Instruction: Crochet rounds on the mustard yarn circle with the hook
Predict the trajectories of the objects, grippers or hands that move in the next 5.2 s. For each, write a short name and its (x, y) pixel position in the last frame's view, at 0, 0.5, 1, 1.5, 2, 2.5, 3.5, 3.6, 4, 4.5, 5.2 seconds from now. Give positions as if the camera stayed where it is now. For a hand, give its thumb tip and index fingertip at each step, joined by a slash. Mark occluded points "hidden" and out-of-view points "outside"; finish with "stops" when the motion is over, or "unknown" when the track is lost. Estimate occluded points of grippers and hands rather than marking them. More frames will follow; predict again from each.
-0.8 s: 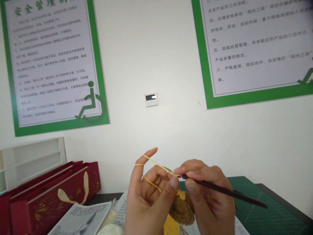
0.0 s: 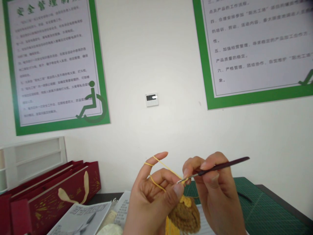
crochet hook with dark red handle: (215, 168) (236, 171) (248, 208) (195, 195) (207, 163) (207, 173) (200, 165) (197, 170) (206, 164) (223, 165) (214, 207)
mustard crocheted circle with yellow yarn: (185, 214) (186, 214) (187, 209) (181, 214) (179, 212) (179, 211) (183, 219) (182, 215) (182, 206) stops
left hand: (186, 181)/(165, 154) (185, 180)/(167, 155) (187, 183)/(163, 153) (184, 177)/(156, 149) (185, 179)/(162, 151) (184, 176)/(160, 150) (187, 187)/(173, 159) (187, 182)/(171, 157) (187, 182)/(172, 159) (186, 182)/(173, 161) (184, 182)/(172, 157)
right hand: (211, 171)/(206, 173) (224, 176)/(217, 175) (213, 201)/(211, 193) (190, 188)/(186, 192) (204, 158)/(199, 173) (191, 173)/(191, 174) (197, 161)/(194, 174) (187, 172)/(187, 175) (203, 165)/(198, 168) (216, 171)/(209, 170) (206, 211)/(200, 219)

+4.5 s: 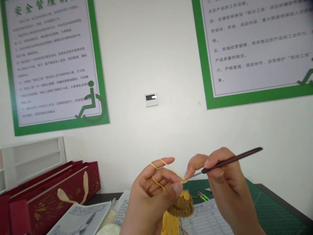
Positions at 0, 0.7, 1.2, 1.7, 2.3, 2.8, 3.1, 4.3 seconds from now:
crochet hook with dark red handle: (223, 164) (214, 205) (212, 205) (228, 170) (199, 166) (204, 168) (196, 194) (224, 176)
mustard crocheted circle with yellow yarn: (182, 204) (182, 207) (185, 207) (182, 201) (181, 200) (182, 201) (180, 194) (184, 222)
left hand: (186, 181)/(173, 160) (184, 181)/(172, 157) (185, 183)/(170, 156) (184, 175)/(164, 153) (185, 178)/(170, 159) (180, 173)/(165, 154) (190, 183)/(173, 159) (183, 197)/(177, 168)
right hand: (215, 169)/(208, 169) (206, 209)/(200, 217) (193, 194)/(190, 195) (214, 166)/(207, 171) (187, 167)/(188, 170) (192, 168)/(191, 170) (191, 183)/(187, 186) (215, 177)/(210, 180)

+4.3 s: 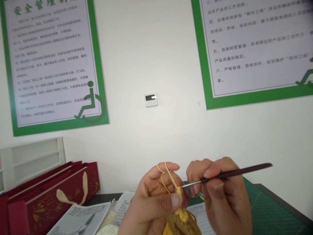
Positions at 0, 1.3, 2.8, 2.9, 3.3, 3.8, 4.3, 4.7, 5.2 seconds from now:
crochet hook with dark red handle: (225, 176) (218, 162) (217, 165) (204, 162) (195, 165) (211, 174) (233, 179) (206, 172) (209, 164)
mustard crocheted circle with yellow yarn: (185, 221) (184, 197) (181, 194) (181, 195) (187, 203) (185, 198) (188, 216) (183, 197) (190, 201)
left hand: (184, 197)/(178, 168) (187, 181)/(177, 166) (182, 177)/(172, 161) (182, 177)/(174, 166) (187, 179)/(179, 163) (187, 179)/(174, 159) (190, 198)/(183, 170) (188, 181)/(176, 163) (192, 188)/(166, 149)
right hand: (216, 176)/(211, 179) (208, 166)/(205, 168) (210, 163)/(204, 170) (200, 156)/(197, 173) (192, 158)/(192, 173) (195, 176)/(195, 180) (218, 179)/(213, 178) (190, 174)/(189, 178) (199, 165)/(197, 166)

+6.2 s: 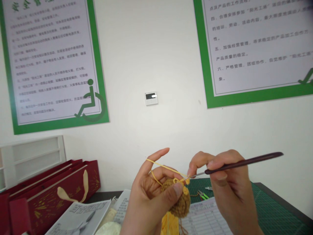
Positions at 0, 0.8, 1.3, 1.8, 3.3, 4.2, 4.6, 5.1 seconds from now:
crochet hook with dark red handle: (234, 165) (222, 186) (239, 203) (228, 169) (192, 163) (219, 174) (195, 169) (206, 161)
mustard crocheted circle with yellow yarn: (178, 199) (183, 199) (176, 200) (176, 201) (179, 195) (185, 221) (176, 205) (177, 197)
left hand: (186, 180)/(166, 149) (182, 178)/(166, 150) (181, 174)/(147, 142) (184, 173)/(150, 141) (184, 176)/(161, 148) (191, 211)/(160, 142) (189, 192)/(167, 147) (189, 187)/(170, 150)
right hand: (216, 170)/(211, 169) (193, 180)/(197, 179) (195, 183)/(195, 184) (211, 168)/(204, 172) (186, 156)/(189, 174) (212, 181)/(204, 183) (188, 168)/(188, 178) (200, 160)/(196, 165)

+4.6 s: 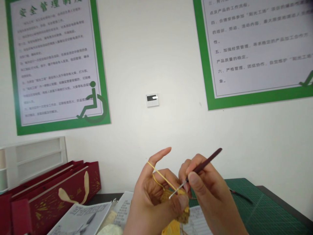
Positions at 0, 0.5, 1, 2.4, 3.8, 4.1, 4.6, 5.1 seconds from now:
crochet hook with dark red handle: (197, 171) (208, 163) (221, 162) (255, 190) (223, 187) (225, 212) (209, 170) (206, 166)
mustard crocheted circle with yellow yarn: (179, 206) (179, 199) (177, 201) (176, 197) (180, 196) (197, 223) (181, 221) (176, 195)
left hand: (192, 194)/(169, 150) (192, 189)/(172, 153) (191, 188)/(174, 154) (188, 177)/(160, 145) (187, 177)/(165, 151) (202, 204)/(186, 158) (195, 207)/(180, 158) (189, 185)/(173, 154)
right hand: (190, 170)/(190, 180) (202, 163)/(198, 168) (216, 165)/(209, 169) (214, 181)/(208, 181) (194, 185)/(192, 187) (219, 217)/(212, 213) (210, 160)/(205, 182) (193, 167)/(192, 169)

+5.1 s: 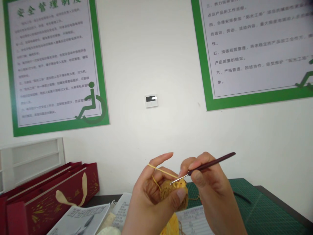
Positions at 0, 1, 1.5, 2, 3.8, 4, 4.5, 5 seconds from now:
crochet hook with dark red handle: (204, 166) (246, 183) (217, 164) (224, 165) (201, 205) (202, 207) (249, 193) (204, 165)
mustard crocheted circle with yellow yarn: (175, 195) (176, 203) (170, 192) (179, 212) (186, 215) (183, 212) (176, 201) (180, 202)
left hand: (188, 185)/(172, 155) (185, 182)/(174, 159) (187, 183)/(172, 159) (190, 194)/(177, 160) (191, 204)/(178, 162) (189, 197)/(178, 158) (184, 183)/(153, 147) (188, 186)/(169, 153)
right hand: (192, 168)/(191, 170) (211, 181)/(207, 181) (200, 165)/(199, 169) (213, 169)/(208, 171) (196, 219)/(200, 211) (201, 207)/(197, 194) (213, 184)/(212, 183) (199, 157)/(199, 176)

